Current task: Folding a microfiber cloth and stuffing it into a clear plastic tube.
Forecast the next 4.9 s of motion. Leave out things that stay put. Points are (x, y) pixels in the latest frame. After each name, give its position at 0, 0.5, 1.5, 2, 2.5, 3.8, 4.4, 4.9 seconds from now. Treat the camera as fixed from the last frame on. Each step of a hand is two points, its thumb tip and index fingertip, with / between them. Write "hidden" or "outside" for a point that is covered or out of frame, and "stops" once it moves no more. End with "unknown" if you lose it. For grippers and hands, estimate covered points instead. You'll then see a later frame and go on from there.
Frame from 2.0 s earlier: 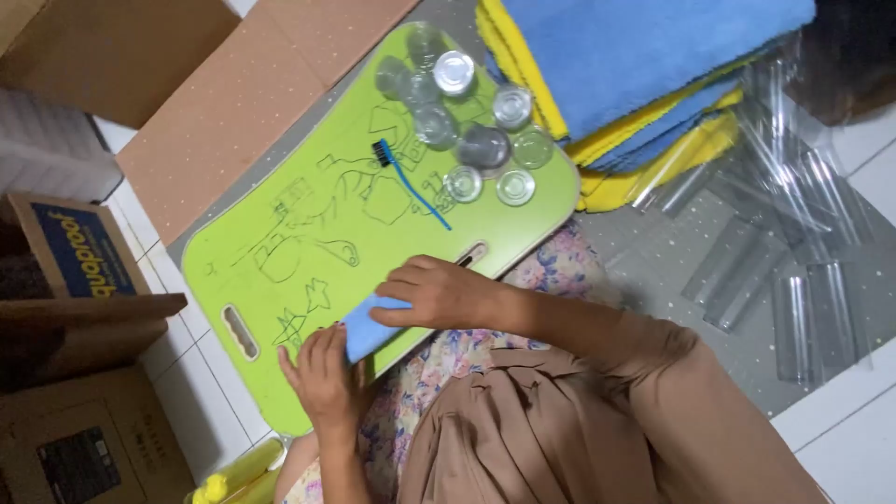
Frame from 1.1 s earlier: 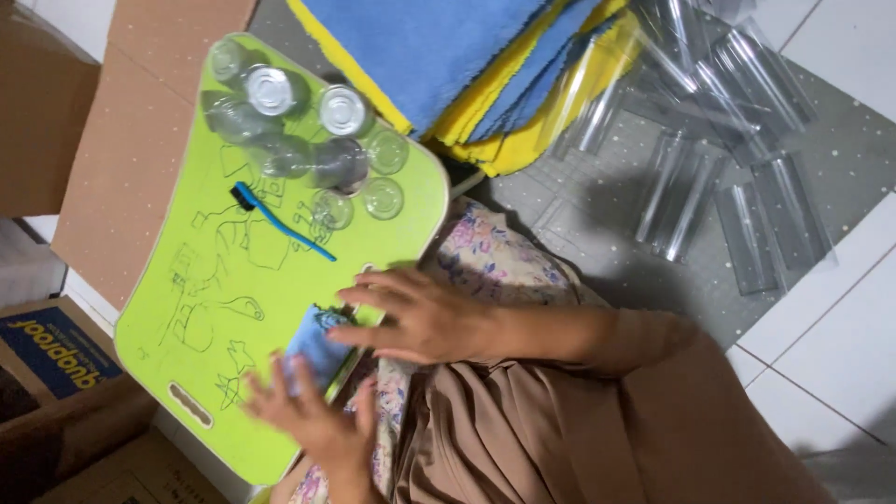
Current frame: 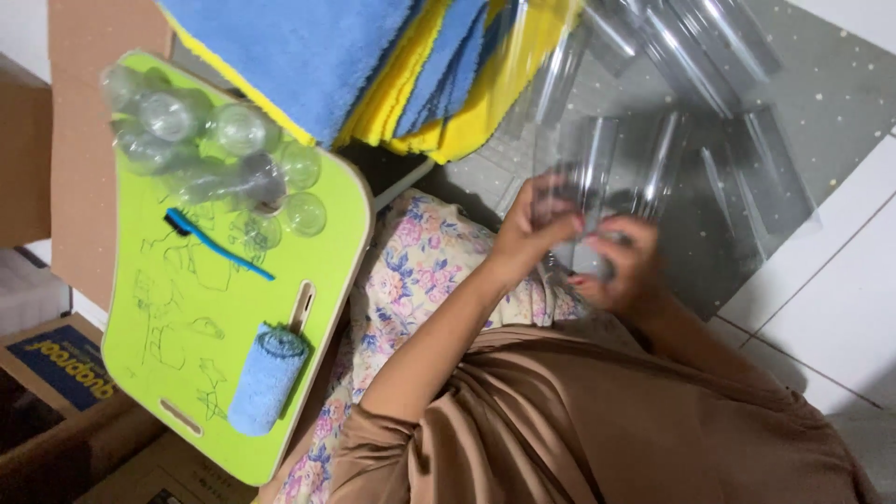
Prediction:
rolled blue microfiber cloth: (267, 379) (267, 379) (250, 381) (248, 410) (253, 446) (242, 430) (180, 347) (212, 358)
clear plastic tube: (577, 182) (173, 445) (108, 457) (108, 457) (108, 457) (108, 457) (108, 457) (118, 480)
left hand: (584, 218)/(562, 174) (201, 450)/(127, 443) (193, 495)/(268, 425) (225, 503)/(228, 442) (243, 499)/(200, 464) (217, 466)/(188, 462) (138, 447)/(70, 442) (141, 445)/(94, 466)
right hand: (572, 278)/(591, 240) (406, 322)/(401, 275) (282, 375)/(221, 363) (257, 427)/(238, 426) (279, 467)/(172, 452) (271, 456)/(210, 463) (170, 382)/(128, 352) (199, 377)/(180, 378)

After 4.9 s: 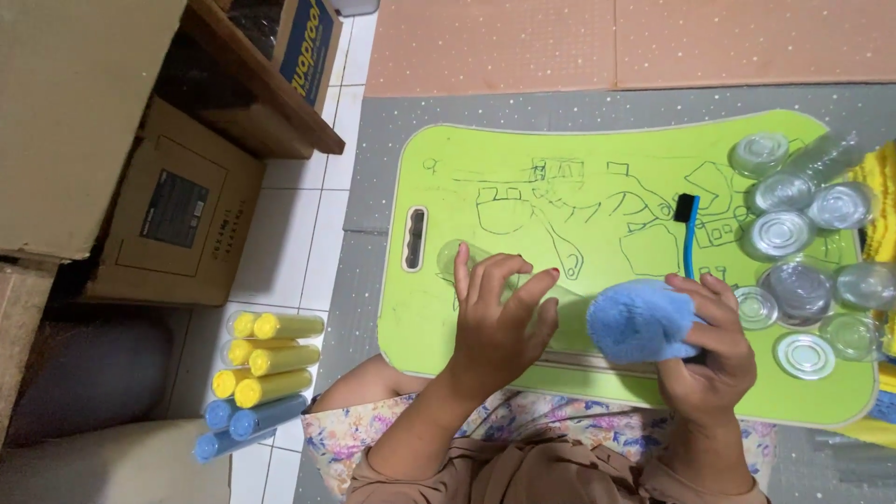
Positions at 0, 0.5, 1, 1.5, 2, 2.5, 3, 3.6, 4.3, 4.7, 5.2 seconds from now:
rolled blue microfiber cloth: (643, 321) (667, 319) (699, 375) (654, 409) (611, 459) outside outside outside (642, 458) (646, 441) (643, 419)
clear plastic tube: (507, 290) (538, 268) (557, 263) stops
left hand: (547, 296)/(551, 279) (571, 295)/(535, 237) (617, 424)/(576, 359) (640, 441)/(645, 382) (634, 478)/(604, 412) outside/(589, 491) outside outside/(633, 477) (618, 479)/(634, 419) (624, 464)/(626, 390) (608, 424)/(622, 372)
right hand: (654, 334)/(678, 332) (647, 334)/(701, 322) (667, 372)/(760, 406) (660, 413)/(768, 429) (602, 494)/(677, 389) outside outside outside/(685, 500) (666, 473)/(688, 463) (666, 481)/(653, 435) (661, 481)/(634, 428)

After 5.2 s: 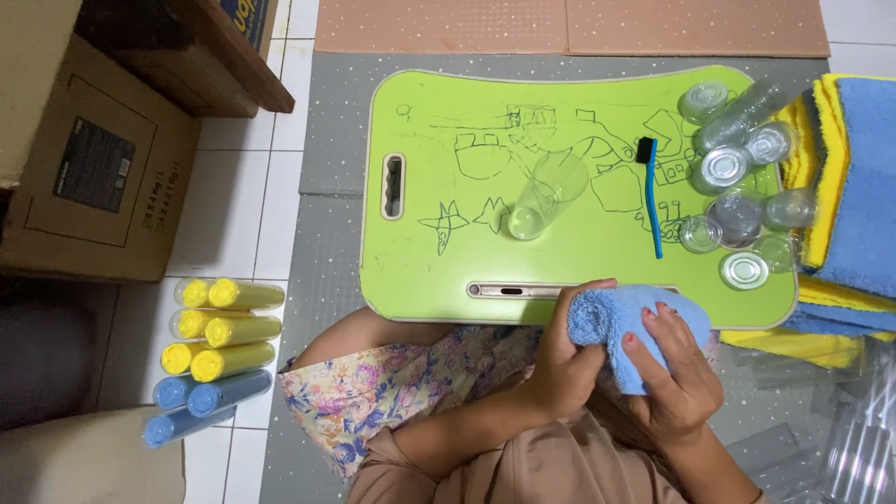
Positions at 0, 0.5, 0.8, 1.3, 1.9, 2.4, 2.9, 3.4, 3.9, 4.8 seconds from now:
rolled blue microfiber cloth: (633, 329) (661, 335) (620, 356) (607, 326) (657, 250) (583, 261) (597, 247) (596, 271) (587, 272) (583, 269)
clear plastic tube: (546, 195) (546, 195) (546, 195) (546, 195) (535, 217) (482, 227) (478, 213) (493, 214) stops
left hand: (600, 339)/(612, 290) (631, 383)/(629, 304) (627, 391)/(633, 322) (621, 359)/(600, 300) (544, 225)/(554, 186) (501, 232)/(517, 205) (487, 222)/(506, 196) (511, 216)/(534, 211) (507, 219)/(535, 209) (520, 217)/(550, 217)
right hand: (652, 378)/(625, 338) (671, 354)/(679, 314) (644, 373)/(627, 329) (622, 346)/(635, 312) (676, 251)/(680, 238) (586, 264)/(570, 262) (612, 253)/(606, 236) (612, 267)/(597, 258) (609, 264)/(584, 262) (586, 277)/(588, 248)

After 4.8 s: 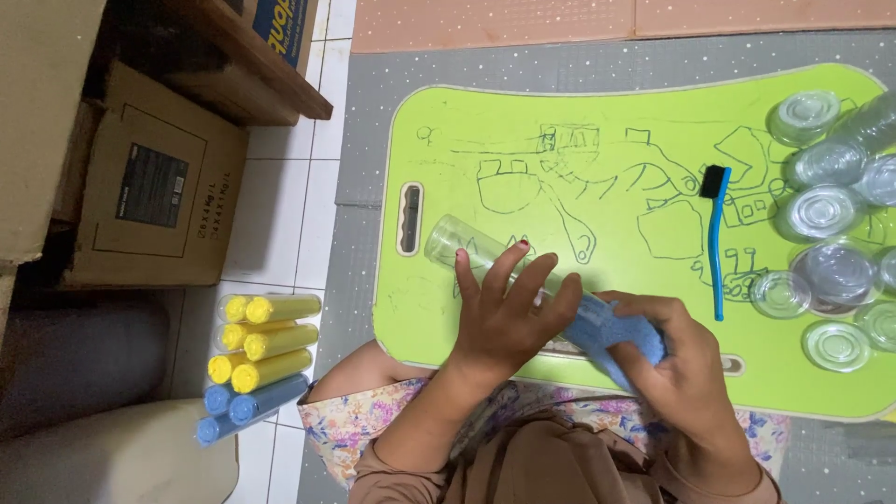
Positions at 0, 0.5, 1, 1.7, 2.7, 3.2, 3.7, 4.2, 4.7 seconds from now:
rolled blue microfiber cloth: (613, 335) (632, 319) (587, 323) (568, 315) (577, 341) (568, 344) (572, 302) (577, 316) (559, 312)
clear plastic tube: (507, 273) (543, 224) (492, 257) (486, 254) (471, 252) (461, 265) (473, 243) (475, 244) (468, 254)
left hand: (535, 278)/(570, 283) (557, 318)/(495, 216) (544, 304)/(554, 266) (547, 290)/(544, 266) (534, 303)/(534, 270) (544, 334)/(539, 285) (528, 288)/(546, 252) (543, 308)/(557, 272) (543, 314)/(548, 271)
right hand: (616, 344)/(622, 310) (633, 318)/(666, 294) (596, 330)/(614, 308) (579, 318)/(580, 312) (583, 352)/(589, 321) (597, 355)/(569, 286) (565, 324)/(581, 303) (606, 334)/(610, 308) (591, 338)/(586, 316)

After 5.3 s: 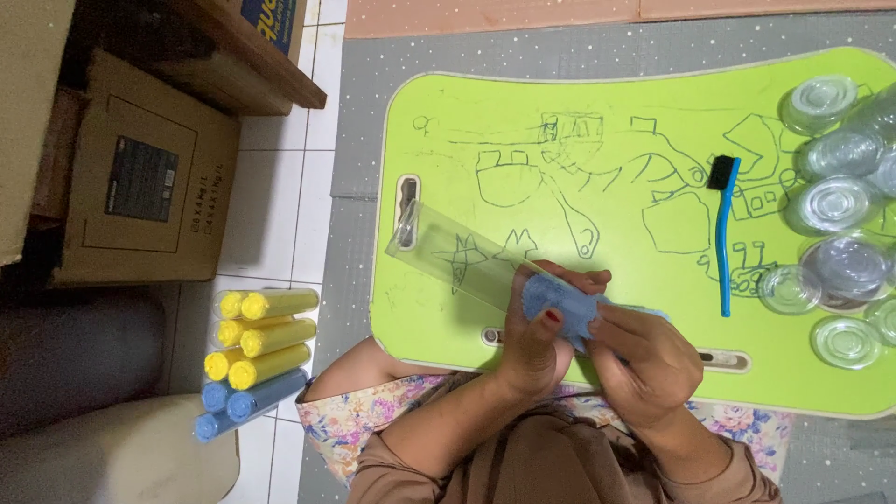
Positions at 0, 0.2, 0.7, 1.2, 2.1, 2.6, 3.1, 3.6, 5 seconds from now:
rolled blue microfiber cloth: (566, 308) (561, 305) (554, 313) (566, 339) (549, 309) (553, 317) (540, 301) (566, 332) (544, 358)
clear plastic tube: (470, 260) (468, 252) (452, 248) (470, 249) (450, 241) (464, 247) (446, 244) (466, 248) (433, 260)
left hand: (558, 317)/(558, 278) (548, 314)/(554, 278) (527, 315)/(533, 267) (555, 332)/(558, 284) (521, 291)/(529, 253) (564, 318)/(555, 278) (520, 288)/(522, 260) (571, 328)/(559, 280) (514, 319)/(527, 292)
right hand: (599, 322)/(595, 325) (575, 338)/(571, 333) (549, 378)/(559, 334) (583, 354)/(584, 330) (591, 385)/(587, 325) (602, 332)/(596, 332) (543, 332)/(553, 316) (595, 332)/(593, 314) (559, 423)/(592, 346)

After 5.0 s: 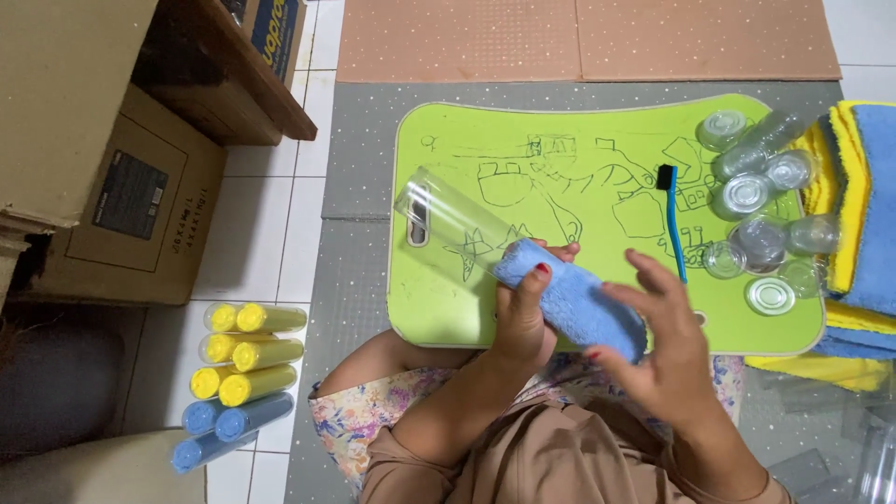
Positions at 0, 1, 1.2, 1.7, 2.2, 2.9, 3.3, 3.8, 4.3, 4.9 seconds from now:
rolled blue microfiber cloth: (571, 300) (567, 299) (586, 302) (562, 304) (586, 298) (557, 295) (553, 289) (570, 301) (560, 292) (570, 300)
clear plastic tube: (470, 231) (481, 232) (492, 230) (477, 242) (501, 230) (482, 246) (479, 237) (493, 240) (482, 244) (487, 245)
left hand: (544, 271)/(549, 254) (542, 281)/(558, 251) (515, 294)/(567, 250) (543, 277)/(551, 260) (547, 296)/(568, 253) (562, 287)/(568, 263) (532, 266)/(550, 254) (564, 282)/(572, 266) (539, 270)/(560, 261) (554, 294)/(573, 272)
right hand: (589, 350)/(609, 283) (570, 343)/(596, 289) (601, 336)/(620, 295) (592, 318)/(594, 290) (606, 317)/(627, 285) (584, 307)/(590, 304) (564, 320)/(573, 294) (587, 309)/(597, 306) (575, 332)/(588, 297) (603, 322)/(609, 304)

